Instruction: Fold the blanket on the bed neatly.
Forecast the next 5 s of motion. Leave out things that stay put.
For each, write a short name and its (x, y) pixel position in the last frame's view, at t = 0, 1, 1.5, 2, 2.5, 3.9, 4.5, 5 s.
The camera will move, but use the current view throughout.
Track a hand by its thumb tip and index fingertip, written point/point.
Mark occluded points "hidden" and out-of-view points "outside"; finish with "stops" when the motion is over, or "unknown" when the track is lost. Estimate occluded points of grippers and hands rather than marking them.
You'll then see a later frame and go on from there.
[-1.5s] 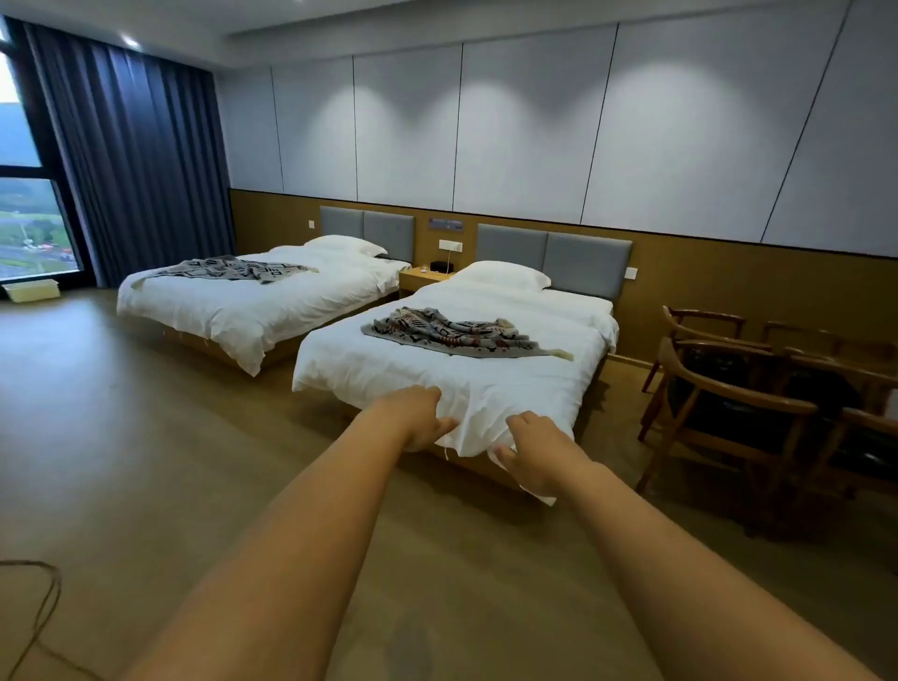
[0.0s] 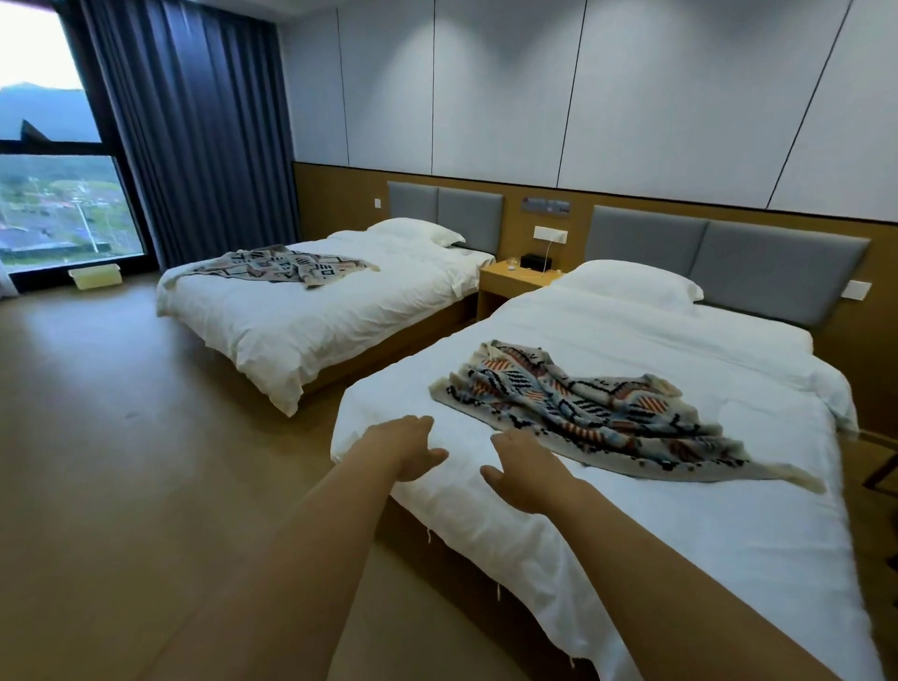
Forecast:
patterned knit blanket with tassels: (596, 417) (596, 417) (596, 417) (560, 418) (527, 383) (514, 358) (525, 356) (514, 342)
left hand: (447, 449)/(430, 415) (412, 364)/(413, 356) (416, 374)/(430, 373) (440, 393)/(447, 395) (405, 376)/(396, 378) (470, 344)/(470, 343) (487, 335)/(487, 335) (485, 324)/(486, 322)
right hand: (481, 460)/(493, 441) (437, 368)/(445, 367) (428, 380)/(438, 380) (437, 400)/(448, 393) (422, 388)/(422, 388) (484, 347)/(481, 347) (499, 346)/(506, 337) (491, 329)/(497, 325)

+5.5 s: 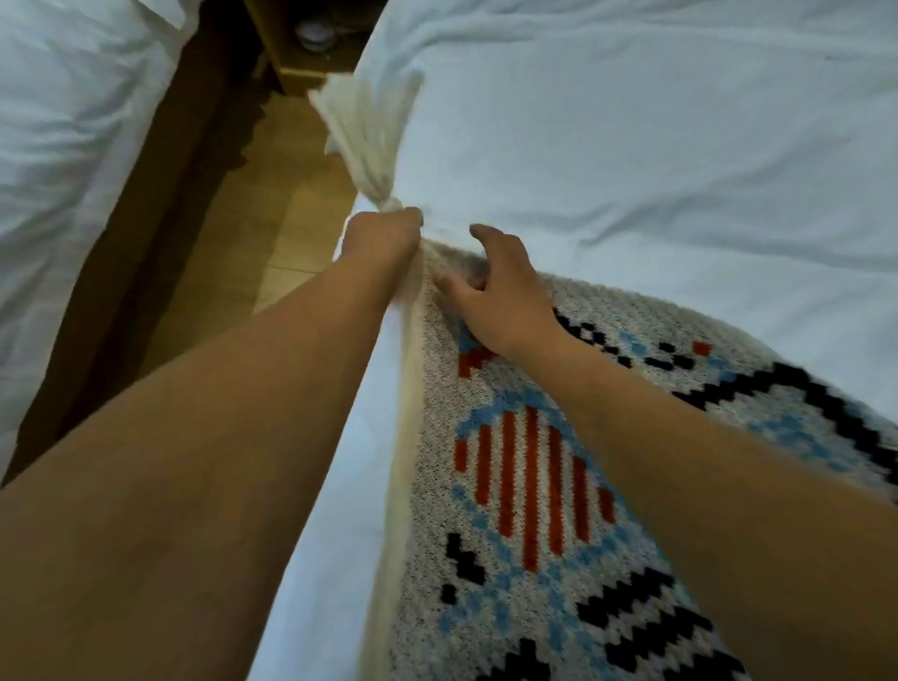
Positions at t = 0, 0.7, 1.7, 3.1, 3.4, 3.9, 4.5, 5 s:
patterned knit blanket with tassels: (702, 534) outside outside outside outside outside outside outside
left hand: (413, 218)/(400, 223) (409, 555)/(380, 542) outside outside outside outside outside outside
right hand: (436, 265)/(469, 216) (425, 594)/(443, 514) outside outside outside outside outside outside

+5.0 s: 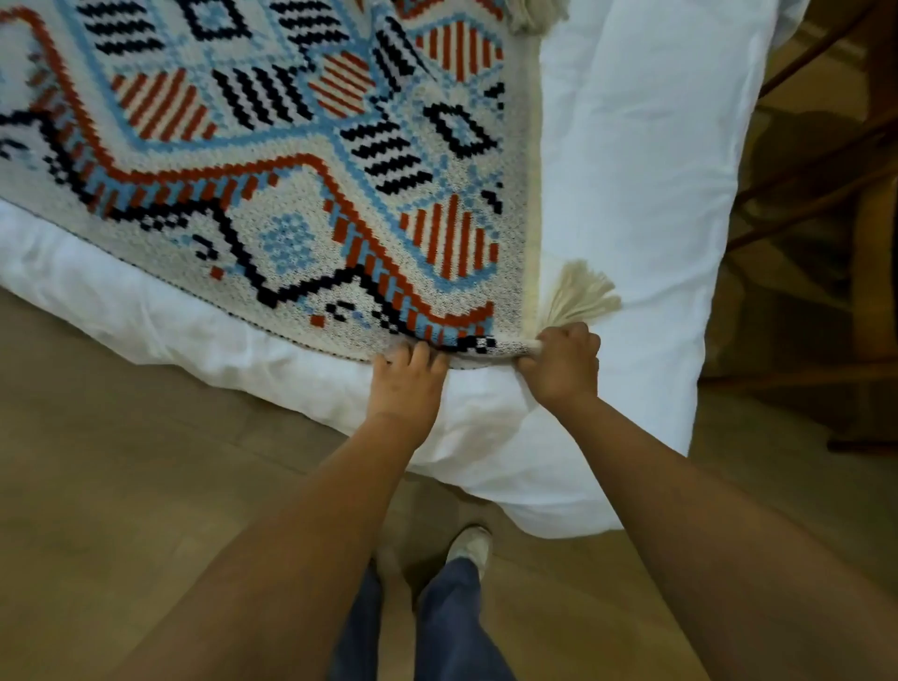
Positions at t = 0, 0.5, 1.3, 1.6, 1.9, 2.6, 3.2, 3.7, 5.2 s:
patterned knit blanket with tassels: (239, 63) (218, 63) (212, 20) (212, 20) (212, 20) (255, 48) (345, 51) (333, 17) (250, 17)
left hand: (431, 384)/(438, 348) (420, 373)/(426, 351) (478, 246)/(474, 240) (458, 70)/(452, 75) (447, 18)/(444, 9) (425, 28)/(427, 14) (552, 51)/(542, 17) (558, 87)/(544, 56) (475, 348)/(458, 309)
right hand: (520, 354)/(541, 343) (534, 350)/(534, 343) (555, 261)/(561, 267) (520, 106)/(525, 116) (487, 26)/(498, 31) outside (627, 44)/(637, 52) (584, 73)/(628, 59) (479, 281)/(486, 292)

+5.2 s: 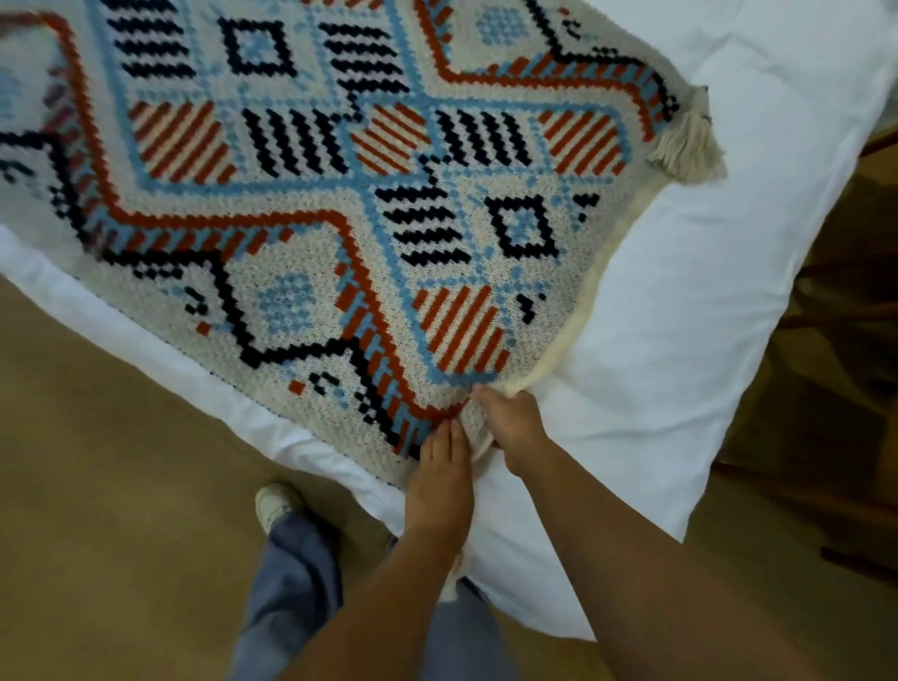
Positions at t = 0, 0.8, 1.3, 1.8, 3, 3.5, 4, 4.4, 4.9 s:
patterned knit blanket with tassels: (274, 84) (227, 45) (176, 9) outside (148, 23) (179, 37) (179, 37) (179, 37) (190, 60)
left hand: (457, 455)/(449, 407) (103, 231)/(115, 232) outside outside outside outside outside outside outside
right hand: (475, 385)/(481, 393) (229, 153)/(212, 167) (53, 27)/(31, 43) outside outside outside outside outside outside

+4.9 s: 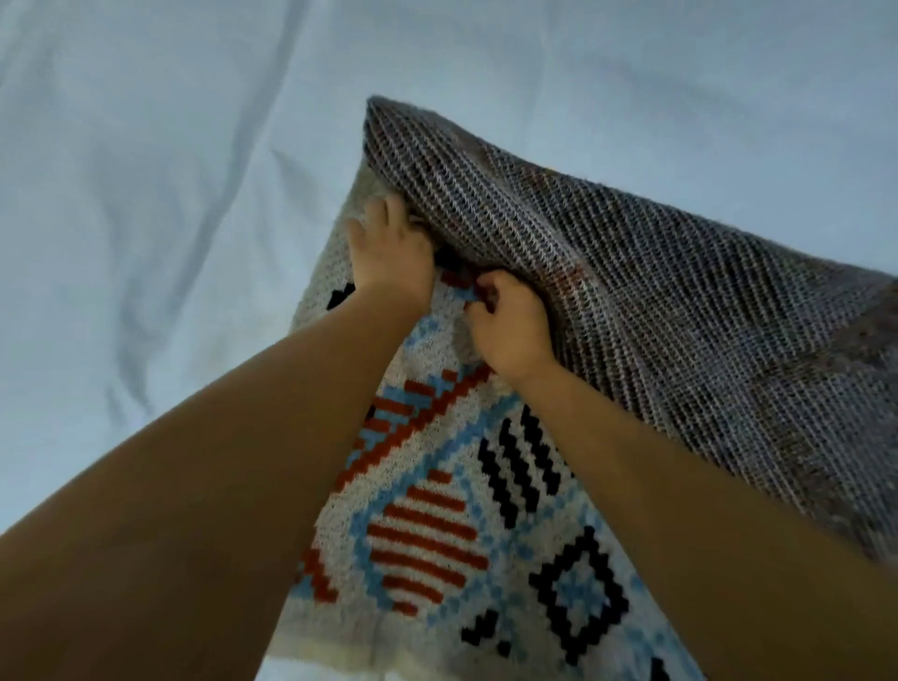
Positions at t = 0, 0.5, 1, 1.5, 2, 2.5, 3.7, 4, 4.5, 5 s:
patterned knit blanket with tassels: (589, 379) (579, 402) (571, 439) (481, 489) (575, 488) (567, 414) (593, 414) (589, 429) (599, 484) (545, 484)
left hand: (413, 261)/(403, 231) (367, 353)/(347, 344) (192, 585)/(158, 620) outside outside/(179, 680) (485, 674)/(503, 632) (457, 670)/(456, 639) outside/(433, 677) (246, 642)/(213, 627) (162, 587)/(146, 607)
right hand: (473, 301)/(479, 277) (416, 371)/(428, 326) (304, 522)/(311, 495) (163, 669)/(165, 649) outside/(268, 664) (621, 679)/(627, 671) outside outside outside (252, 667)/(261, 636)

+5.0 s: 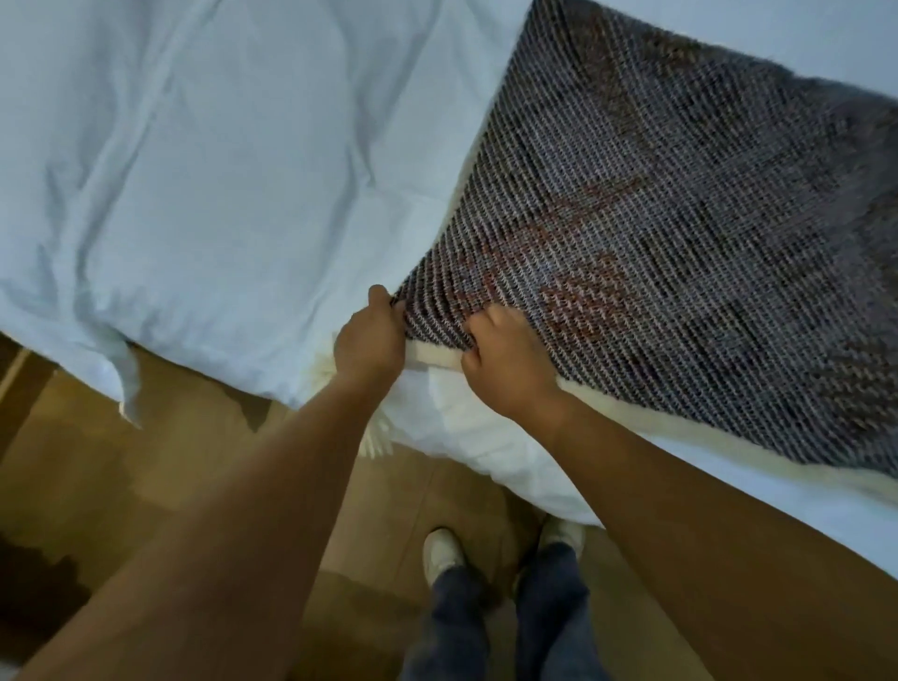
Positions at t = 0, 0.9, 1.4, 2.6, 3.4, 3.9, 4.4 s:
patterned knit blanket with tassels: (695, 246) (732, 246) (796, 258) (855, 268) (672, 208) (603, 204) (592, 202)
left hand: (395, 294)/(380, 310) (678, 430)/(692, 396) (831, 465)/(824, 447) outside (623, 224)/(605, 235) (440, 238)/(425, 243) (421, 287)/(401, 283)
right hand: (472, 344)/(473, 331) (709, 422)/(711, 408) (895, 498)/(896, 484) outside (572, 318)/(587, 309) (411, 321)/(426, 302) (388, 320)/(393, 314)

